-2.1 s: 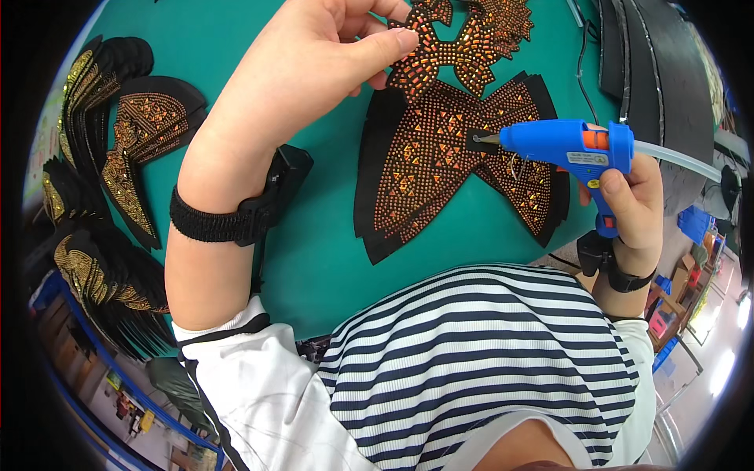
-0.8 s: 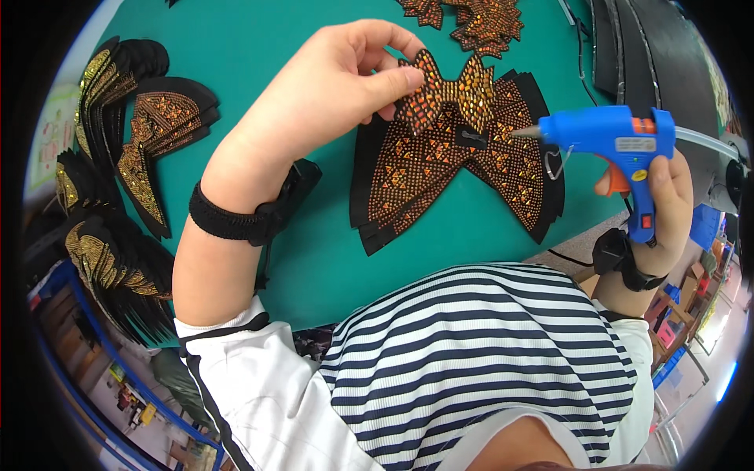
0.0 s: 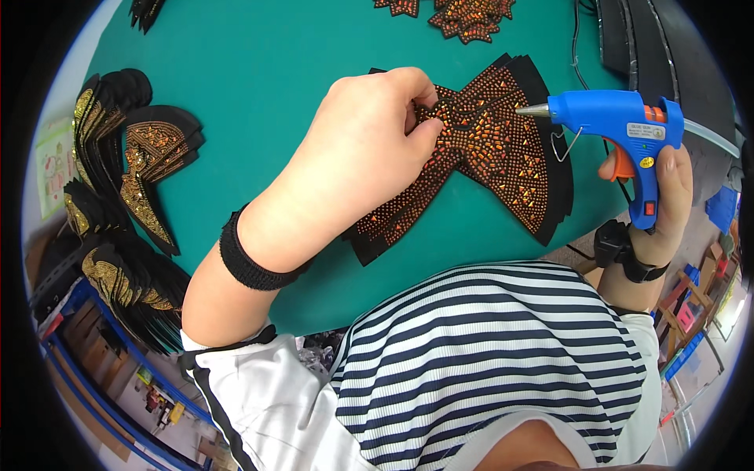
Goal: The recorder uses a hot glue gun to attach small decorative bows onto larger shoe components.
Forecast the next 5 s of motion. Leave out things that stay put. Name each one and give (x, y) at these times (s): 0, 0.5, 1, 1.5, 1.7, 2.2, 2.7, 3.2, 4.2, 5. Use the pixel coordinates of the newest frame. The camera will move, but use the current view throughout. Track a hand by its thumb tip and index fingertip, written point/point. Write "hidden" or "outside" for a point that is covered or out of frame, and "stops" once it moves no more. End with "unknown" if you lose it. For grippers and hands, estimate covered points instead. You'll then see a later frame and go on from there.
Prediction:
left hand: (433, 121)/(424, 102) (435, 117)/(428, 94) (439, 116)/(433, 95) (431, 141)/(452, 120) (436, 147)/(455, 122) (432, 158)/(457, 136) (439, 184)/(463, 141) (441, 184)/(462, 141) (430, 171)/(454, 130) (432, 190)/(463, 135)
right hand: (667, 150)/(629, 117) (664, 154)/(624, 114) (665, 154)/(621, 116) (671, 165)/(626, 117) (670, 164)/(624, 115) (669, 165)/(628, 115) (666, 164)/(621, 111) (665, 163)/(619, 111) (677, 183)/(630, 118) (676, 183)/(628, 117)

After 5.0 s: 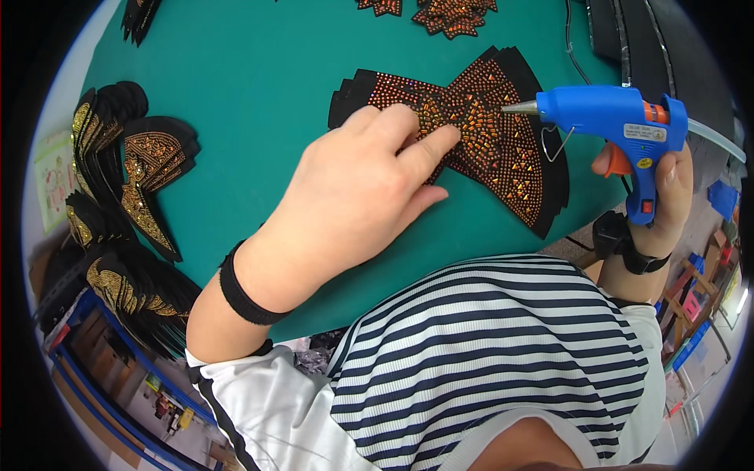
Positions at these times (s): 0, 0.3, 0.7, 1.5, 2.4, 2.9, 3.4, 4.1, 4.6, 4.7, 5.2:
blue hot glue gun: (617, 120) (614, 120) (613, 121) (628, 139) (625, 133) (622, 126) (616, 101) (617, 108) (615, 104) (615, 105) (608, 110)
small rhinestone bow: (451, 125) (453, 124) (452, 125) (447, 126) (449, 144) (444, 151) (125, 174) (141, 158) hidden hidden hidden
large bow-shaped rhinestone shoe piece: (451, 131) (451, 131) (451, 131) (446, 126) (448, 143) (447, 150) (135, 164) (144, 158) (131, 155) (131, 154) (127, 176)
left hand: (423, 187)/(451, 130) (426, 189)/(453, 132) (430, 187)/(453, 132) (370, 138)/(362, 85) (343, 136)/(346, 101) (350, 154)/(349, 121) (113, 185)/(111, 172) (116, 183)/(113, 174) (127, 120)/(128, 118) (128, 117)/(128, 114) (110, 121)/(111, 118)
right hand: (671, 170)/(620, 104) (669, 165)/(622, 98) (670, 166)/(621, 100) (673, 185)/(633, 117) (668, 177)/(630, 115) (663, 163)/(632, 112) (661, 139)/(623, 97) (658, 140)/(623, 101) (657, 138)/(622, 99) (658, 139)/(623, 100) (653, 146)/(615, 97)

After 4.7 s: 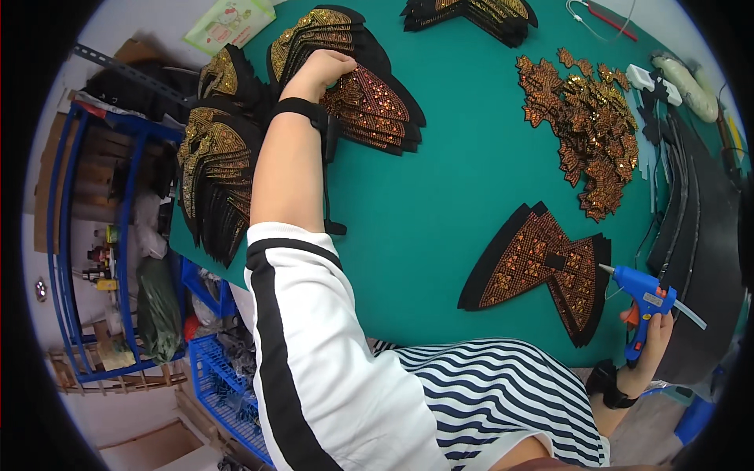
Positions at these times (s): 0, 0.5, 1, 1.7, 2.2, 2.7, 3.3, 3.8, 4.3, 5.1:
blue hot glue gun: (643, 292) (638, 291) (631, 298) (633, 298) (626, 297) (614, 289) (607, 286) stops
small rhinestone bow: hidden hidden hidden hidden (582, 162) (557, 190) (559, 202) (527, 155) (528, 159) (534, 163)
left hand: (356, 65)/(353, 63) (354, 54)/(351, 51) (585, 186)/(574, 175) (585, 168)/(592, 141) (581, 152)/(579, 139) (548, 169)/(548, 163) (550, 179)/(553, 173) (557, 150)/(569, 161) (519, 176)/(518, 141) (527, 152)/(525, 151)
right hand: (658, 314)/(649, 292) (654, 314)/(645, 288) (646, 322)/(633, 293) (647, 323)/(633, 293) (641, 323)/(626, 293) (631, 312)/(617, 284) (621, 306)/(611, 283) (621, 306)/(612, 279) (611, 304)/(606, 277) (612, 305)/(609, 279)

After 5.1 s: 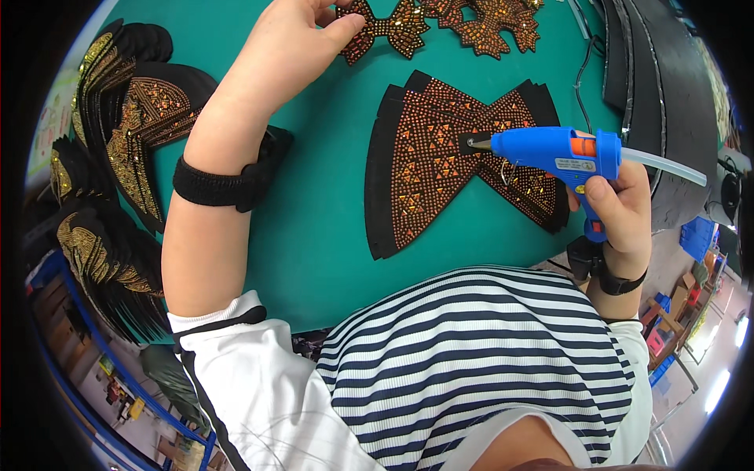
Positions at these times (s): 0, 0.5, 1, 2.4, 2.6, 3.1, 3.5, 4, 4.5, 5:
blue hot glue gun: (561, 155) (568, 155) (568, 159) (622, 137) (617, 131) stops
small rhinestone bow: (381, 26) (394, 19) (399, 26) (494, 158) (493, 178) (479, 153) (476, 146) stops
left hand: (359, 17)/(359, 18) (374, 12)/(380, 7) (391, 23)/outside (472, 152)/(470, 117) (466, 189)/(458, 159) (451, 158)/(444, 121) (455, 130)/(445, 117) (452, 126)/(445, 110) (451, 126)/(445, 107) (447, 124)/(448, 100)
right hand: (589, 185)/(567, 143) (596, 184)/(575, 145) (589, 188)/(575, 149) (656, 159)/(616, 134) (654, 149)/(617, 128) (657, 146)/(616, 121) stops

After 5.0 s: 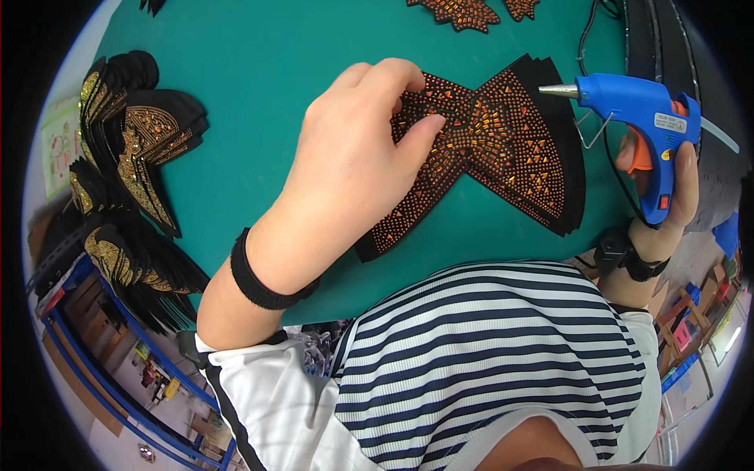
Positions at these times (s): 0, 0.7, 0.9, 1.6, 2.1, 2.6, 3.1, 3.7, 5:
left hand: (424, 119)/(421, 91) (430, 180)/(470, 159) (431, 182)/(470, 158) (434, 195)/(459, 144) (434, 196)/(458, 142) (435, 193)/(460, 141) (426, 184)/(455, 131) (426, 188)/(456, 132) (437, 197)/(462, 140)

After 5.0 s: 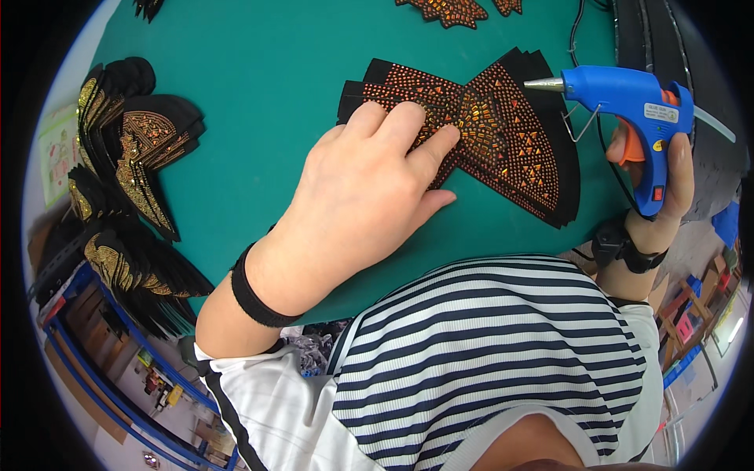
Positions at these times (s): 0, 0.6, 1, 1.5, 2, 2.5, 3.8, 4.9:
blue hot glue gun: (634, 104) (642, 116) (636, 106) (626, 90) (616, 102) (610, 116) (572, 120) (544, 126)
small rhinestone bow: (456, 128) (448, 128) (380, 116) (132, 156) (128, 158) stops
large bow-shaped rhinestone shoe piece: (457, 131) (448, 132) (362, 133) (124, 170) (103, 176) stops
small rhinestone bow: hidden hidden hidden hidden hidden outside (307, 39) (301, 57)
left hand: (431, 192)/(453, 134) (373, 141)/(344, 95) (304, 127)/(291, 105) (116, 175)/(114, 169) (146, 78)/(145, 67) (436, 15)/outside (296, 62)/(261, 34) (276, 36)/(283, 29)
right hand: (684, 141)/(630, 97) (690, 157)/(635, 106) (676, 135)/(644, 111) (671, 119)/(633, 100) (663, 130)/(612, 91) (658, 153)/(605, 112) (622, 151)/(577, 104) (584, 158)/(554, 110)

